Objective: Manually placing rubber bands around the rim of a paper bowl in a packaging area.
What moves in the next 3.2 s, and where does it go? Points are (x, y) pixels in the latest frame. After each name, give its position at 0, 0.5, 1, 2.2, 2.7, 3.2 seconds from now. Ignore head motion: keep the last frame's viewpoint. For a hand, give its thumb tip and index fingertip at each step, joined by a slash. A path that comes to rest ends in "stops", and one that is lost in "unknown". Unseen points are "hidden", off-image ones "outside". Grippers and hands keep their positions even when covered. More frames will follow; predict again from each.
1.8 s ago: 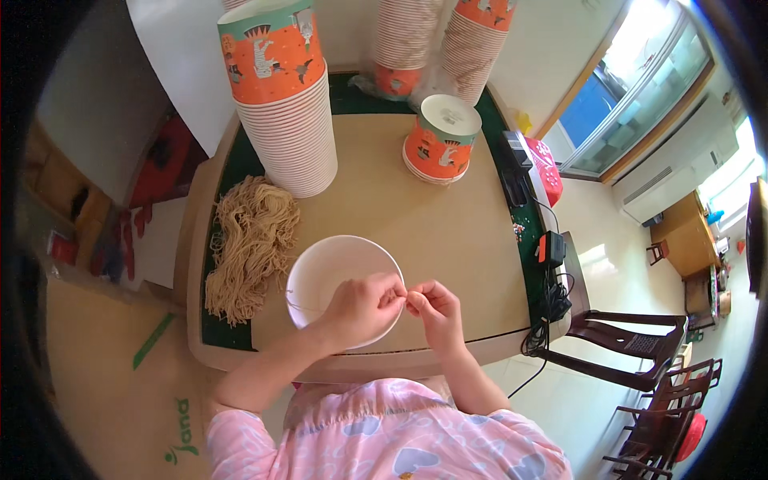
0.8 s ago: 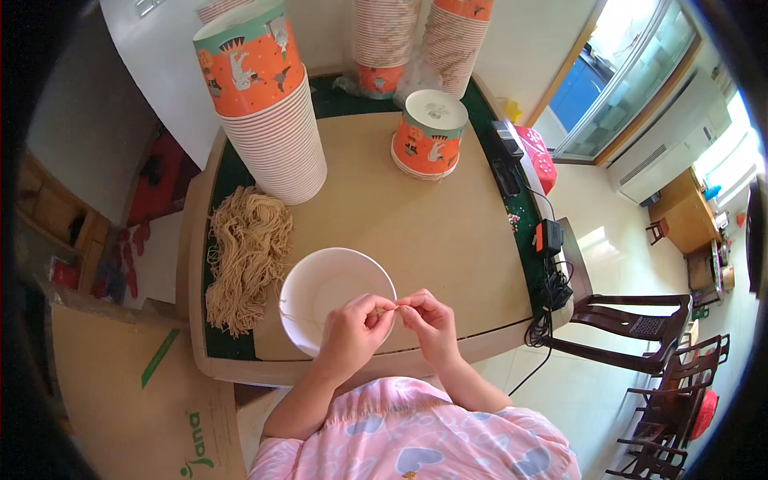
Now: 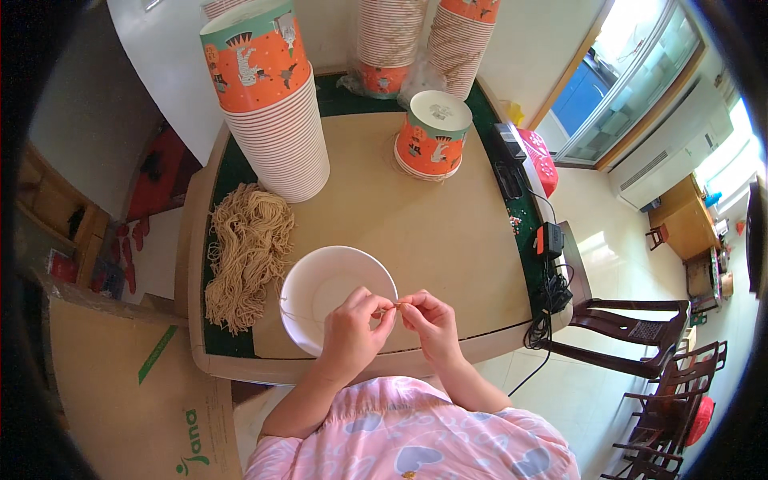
piece of tan twine: (397, 305) (379, 306) stops
left hand: (390, 313)/(386, 311) (371, 311)/(367, 307) (382, 312)/(381, 304) (378, 306)/(377, 303) (381, 306)/(379, 302) (375, 300)/(373, 302)

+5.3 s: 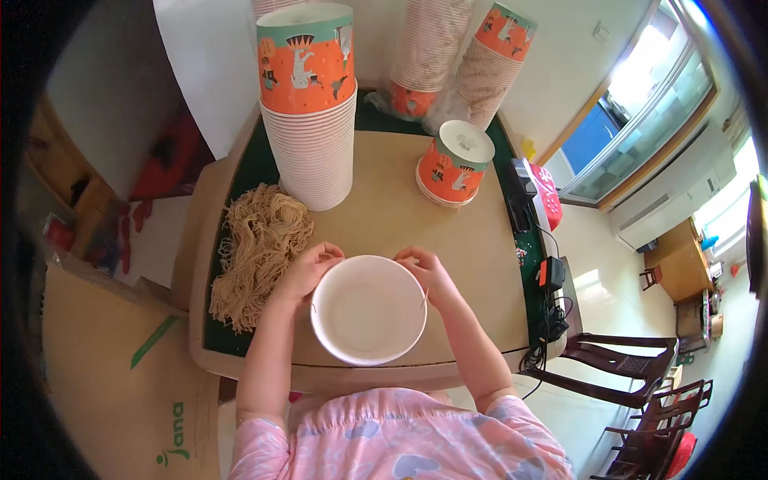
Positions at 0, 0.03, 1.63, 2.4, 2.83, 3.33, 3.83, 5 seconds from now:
orange paper bowl with white inside: (368, 310) (372, 307) (461, 157) stops
orange paper bowl with white inside: (306, 60) (306, 60) (306, 60) (308, 64) (307, 54) (291, 38) (365, 247) (386, 269)
left hand: (343, 260)/(343, 257) (345, 261)/(344, 260) (291, 282)/(277, 269) (260, 110)/(260, 112) (258, 103)/(259, 102) (236, 63)/(239, 53) (259, 255)/(258, 253) (380, 402)/(381, 397)
right hand: (399, 263)/(396, 264) (399, 267)/(396, 267) (441, 209)/(439, 203) (368, 94)/(361, 97) (358, 87)/(358, 93) (376, 35)/(370, 38) (424, 268)/(416, 262) outside

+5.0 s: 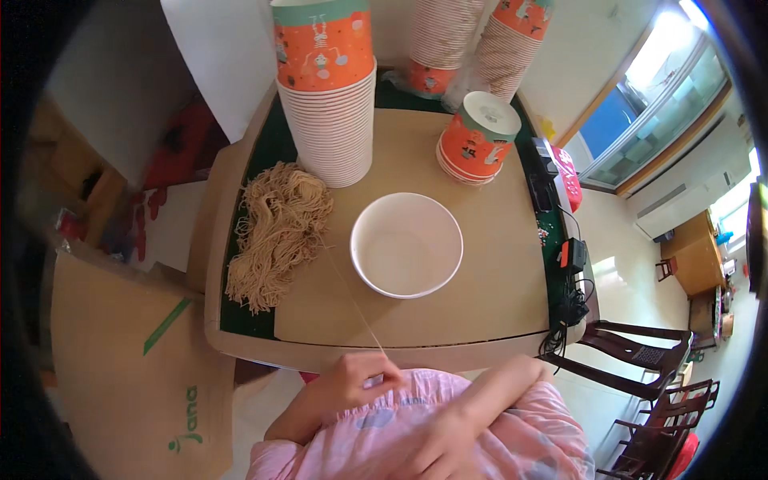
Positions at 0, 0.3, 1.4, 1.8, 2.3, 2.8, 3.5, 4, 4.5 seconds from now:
orange paper bowl with white inside: (407, 245) (407, 245) (385, 233) (388, 232) (391, 239) (383, 241) (374, 251) stops
piece of tan twine: (372, 334) (353, 331) (401, 343) (405, 343) (408, 338) (419, 291) (418, 273) (425, 268) (436, 264)
left hand: (398, 386)/(399, 380) (398, 391)/(397, 383) (403, 287)/(408, 271) (404, 282)/(415, 259) (415, 276)/(420, 255) (408, 268)/(407, 267) (410, 268)/(408, 265) (425, 273)/(421, 236) (429, 273)/(432, 256)
right hand: outside (402, 375)/(369, 346) (420, 291)/(415, 289) (422, 282)/(417, 277) (424, 279)/(421, 277) (433, 287)/(423, 286) (421, 277)/(426, 271) (432, 271)/(433, 267) (437, 264)/(439, 264)

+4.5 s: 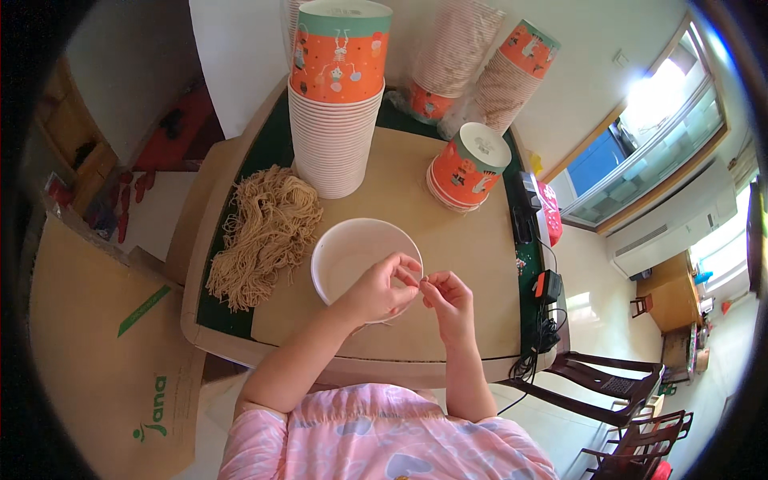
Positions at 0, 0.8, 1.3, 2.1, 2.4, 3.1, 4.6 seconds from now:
piece of tan twine: (422, 282) (424, 282) (426, 282) (431, 278) (430, 277) (379, 330) (417, 296)
left hand: (415, 290)/(419, 274) (415, 286)/(411, 288) (421, 287)/(414, 289) (418, 286)/(414, 287) (417, 286)/(412, 288) (409, 271)/(403, 277) (412, 308)/(412, 305)
right hand: (423, 283)/(425, 282) (429, 286)/(429, 272) (452, 271)/(464, 274) (443, 276)/(451, 275) (445, 280)/(444, 263) (438, 288)/(442, 285) (422, 293)/(415, 296)

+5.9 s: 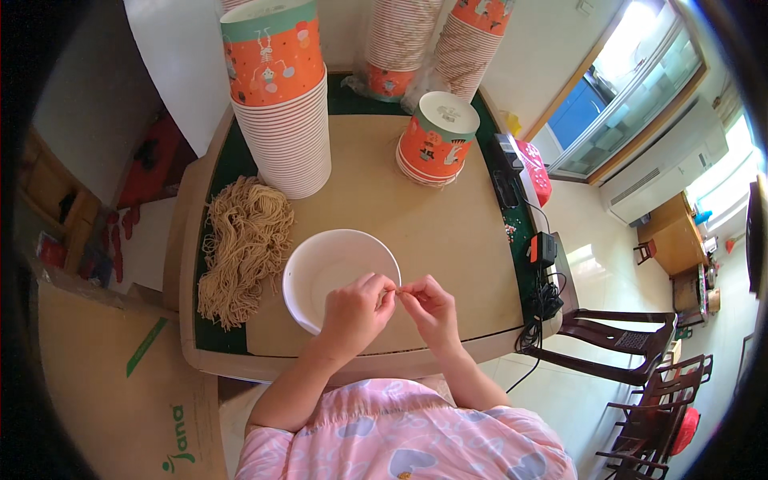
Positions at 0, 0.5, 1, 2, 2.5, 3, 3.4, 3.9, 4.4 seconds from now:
piece of tan twine: (398, 290) (398, 288) (396, 289) (383, 290) (385, 282) (385, 289) stops
left hand: (392, 295)/(391, 289) (391, 293)/(390, 287) (392, 293)/(389, 292) (377, 287)/(373, 285) (379, 285)/(378, 276) (379, 288)/(381, 285) (375, 283)/(374, 285) stops

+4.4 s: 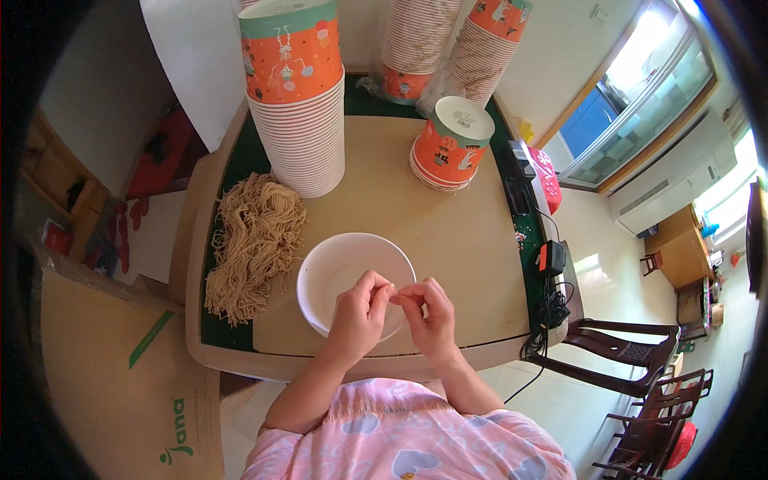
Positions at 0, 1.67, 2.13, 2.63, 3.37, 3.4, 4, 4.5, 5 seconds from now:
orange paper bowl with white inside: (354, 278) (400, 260) (407, 256) (407, 256) (407, 256) (407, 256) (407, 256) (394, 241) (375, 236)
piece of tan twine: (395, 293) (347, 263) (332, 248) (365, 322) (363, 286) (363, 286) (370, 265) (422, 292) (408, 270)
left hand: (389, 287)/(386, 291) (318, 294)/(333, 277) (303, 281)/(319, 238) (342, 318)/(351, 313) (402, 338)/(405, 330) (401, 337)/(404, 329) (405, 333)/(405, 329) (400, 279)/(406, 270) (379, 271)/(391, 257)
right hand: (400, 298)/(403, 296) (417, 209)/(415, 206) (370, 312)/(356, 285) (434, 331)/(424, 321) (398, 342)/(411, 304) (399, 341)/(410, 308) (409, 336)/(409, 334) (430, 302)/(429, 301) (413, 278)/(413, 276)

